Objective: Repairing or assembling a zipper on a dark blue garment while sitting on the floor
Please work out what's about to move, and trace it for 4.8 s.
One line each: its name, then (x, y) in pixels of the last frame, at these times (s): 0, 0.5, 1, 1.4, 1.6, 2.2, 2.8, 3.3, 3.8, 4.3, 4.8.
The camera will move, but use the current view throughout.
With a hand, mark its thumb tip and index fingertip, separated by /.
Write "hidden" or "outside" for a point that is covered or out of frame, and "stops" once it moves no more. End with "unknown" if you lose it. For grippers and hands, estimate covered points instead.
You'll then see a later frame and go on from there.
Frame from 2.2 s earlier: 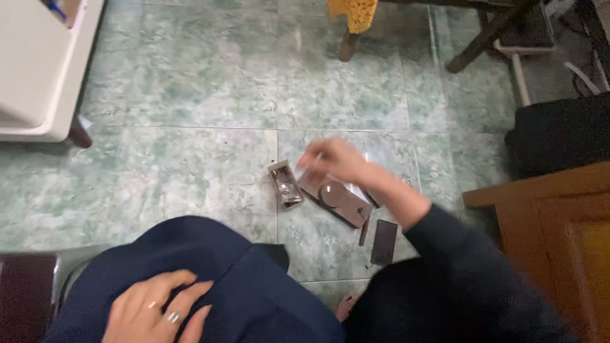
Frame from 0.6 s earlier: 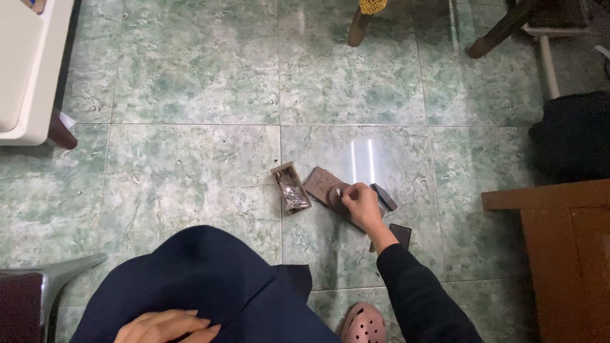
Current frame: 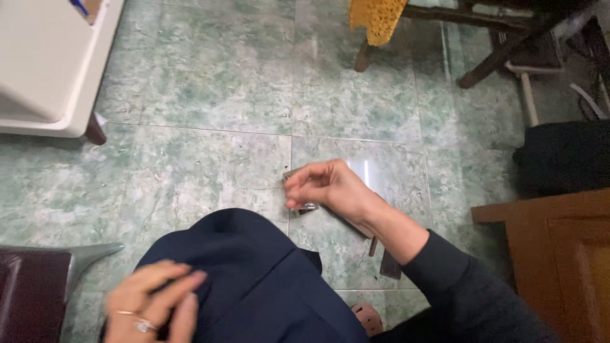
dark blue garment: (234, 281) (224, 276) (194, 304) (233, 286) (231, 284) (188, 304) (202, 291) (212, 291) (221, 292) (230, 286) (224, 289)
left hand: (193, 299)/(197, 281) outside/(105, 311) outside (177, 330)/(171, 291) (198, 339)/(157, 282) outside (246, 335)/(252, 319) (191, 305)/(192, 306) (204, 285)/(193, 293) (215, 292)/(202, 301) (188, 298)/(182, 300)
right hand: (293, 196)/(286, 189) (263, 227)/(265, 214) outside (338, 276)/(338, 265) (326, 244)/(326, 233) (270, 267)/(271, 261) (249, 321)/(247, 325) outside outside outside outside

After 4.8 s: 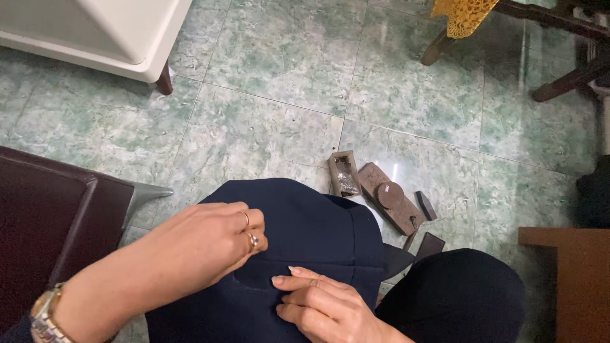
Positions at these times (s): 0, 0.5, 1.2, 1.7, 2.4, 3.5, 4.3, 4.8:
left hand: (254, 252)/(247, 254) (258, 254)/(249, 253) (241, 258)/(241, 255) (252, 250)/(244, 249) (257, 249)/(246, 251) (224, 249)/(221, 246) (226, 265)/(222, 260) (220, 262)/(218, 257)

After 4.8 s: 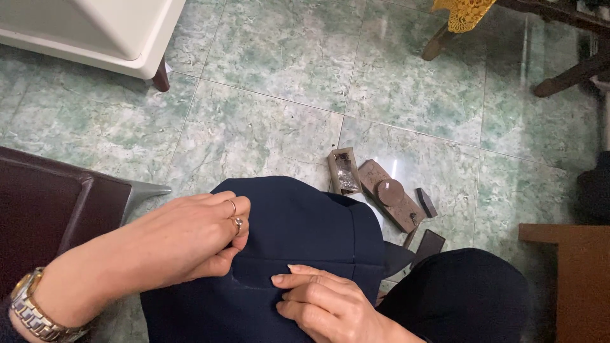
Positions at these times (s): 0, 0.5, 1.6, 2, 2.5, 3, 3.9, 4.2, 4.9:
dark blue garment: (272, 252) (272, 253) (272, 252) (271, 256) (281, 246) (276, 245) (312, 246) (306, 246) (267, 236)
left hand: (222, 260)/(220, 256) (227, 261)/(227, 255) (234, 247)/(230, 239) (218, 261)/(215, 255) (217, 272)/(217, 270) (216, 273)/(215, 271) (238, 236)/(245, 263) (241, 244)/(248, 235) (347, 287)/(354, 254)
right hand: (284, 309)/(284, 309) (285, 308)/(282, 309) (286, 306)/(283, 307) (392, 180)/(387, 168) (395, 201)/(392, 201) (423, 238)/(425, 241) (455, 208)/(450, 206) (392, 252)/(387, 252) (419, 170)/(412, 176)

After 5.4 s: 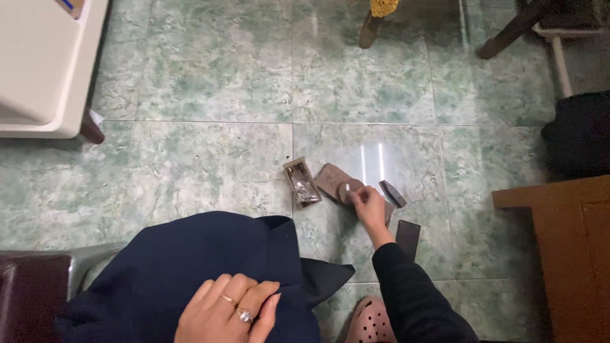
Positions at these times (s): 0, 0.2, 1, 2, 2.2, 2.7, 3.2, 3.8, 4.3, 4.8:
dark blue garment: (195, 272) (198, 267) (200, 264) (221, 286) (219, 280) (220, 290) (209, 324) (209, 319) (207, 321) (215, 319)
small silver metal fastener bar: hidden hidden hidden (265, 207) (252, 235) (237, 247) (232, 253) (231, 245) (232, 248) (239, 252)
left hand: (272, 294)/(273, 284) (271, 289)/(273, 281) (274, 284)/(278, 277) (229, 265)/(237, 244) (213, 243)/(214, 229) (220, 255)/(229, 228) (222, 267)/(224, 238) (220, 258)/(226, 238) (224, 256)/(230, 247) (232, 255)/(224, 262)
right hand: (352, 195)/(358, 198) (343, 204)/(351, 195) (346, 203)/(348, 202) (273, 214)/(267, 206) (265, 239)/(254, 233) (251, 253)/(244, 246) (243, 252)/(237, 253) (241, 248)/(238, 243) (242, 253)/(237, 254) (250, 254)/(249, 252)

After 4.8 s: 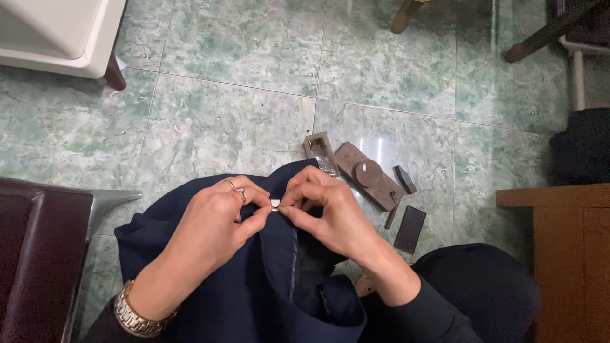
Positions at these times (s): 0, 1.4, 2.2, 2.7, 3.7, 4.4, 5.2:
left hand: (268, 212)/(260, 217) (272, 196)/(269, 197) (270, 209)/(279, 198) (269, 217)/(277, 201) (274, 223)/(288, 212) (266, 223)/(286, 216) (272, 220)/(290, 211)
right hand: (285, 212)/(284, 210) (261, 229)/(276, 207) (295, 211)/(286, 205) (297, 212)/(286, 206) (295, 240)/(299, 226) (295, 234)/(290, 217) (297, 226)/(293, 213)

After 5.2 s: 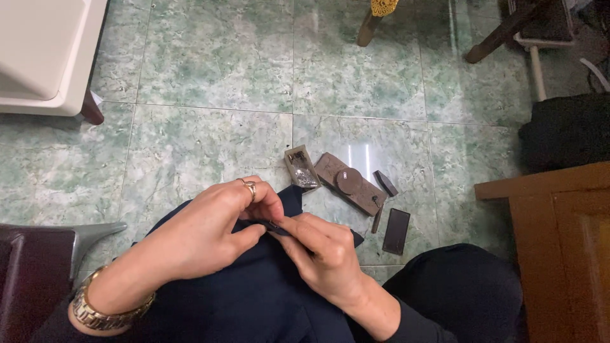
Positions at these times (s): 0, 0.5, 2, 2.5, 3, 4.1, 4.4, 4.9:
dark blue garment: (243, 286) (243, 284) (255, 256) (241, 254) (251, 248) (248, 247) (251, 238) (248, 238)
left hand: (256, 233)/(272, 222) (258, 230)/(273, 222) (179, 291)/(185, 266) (178, 226)/(207, 166) (303, 173)/(302, 187) (201, 250)/(206, 230) (192, 272)/(194, 247) (193, 269)/(191, 248)
right hand: (281, 236)/(275, 224) (282, 238)/(276, 228) (332, 233)/(320, 220) (332, 244)/(326, 231) (343, 274)/(335, 262) (332, 229)/(326, 221) (336, 240)/(329, 228) (334, 245)/(328, 230)

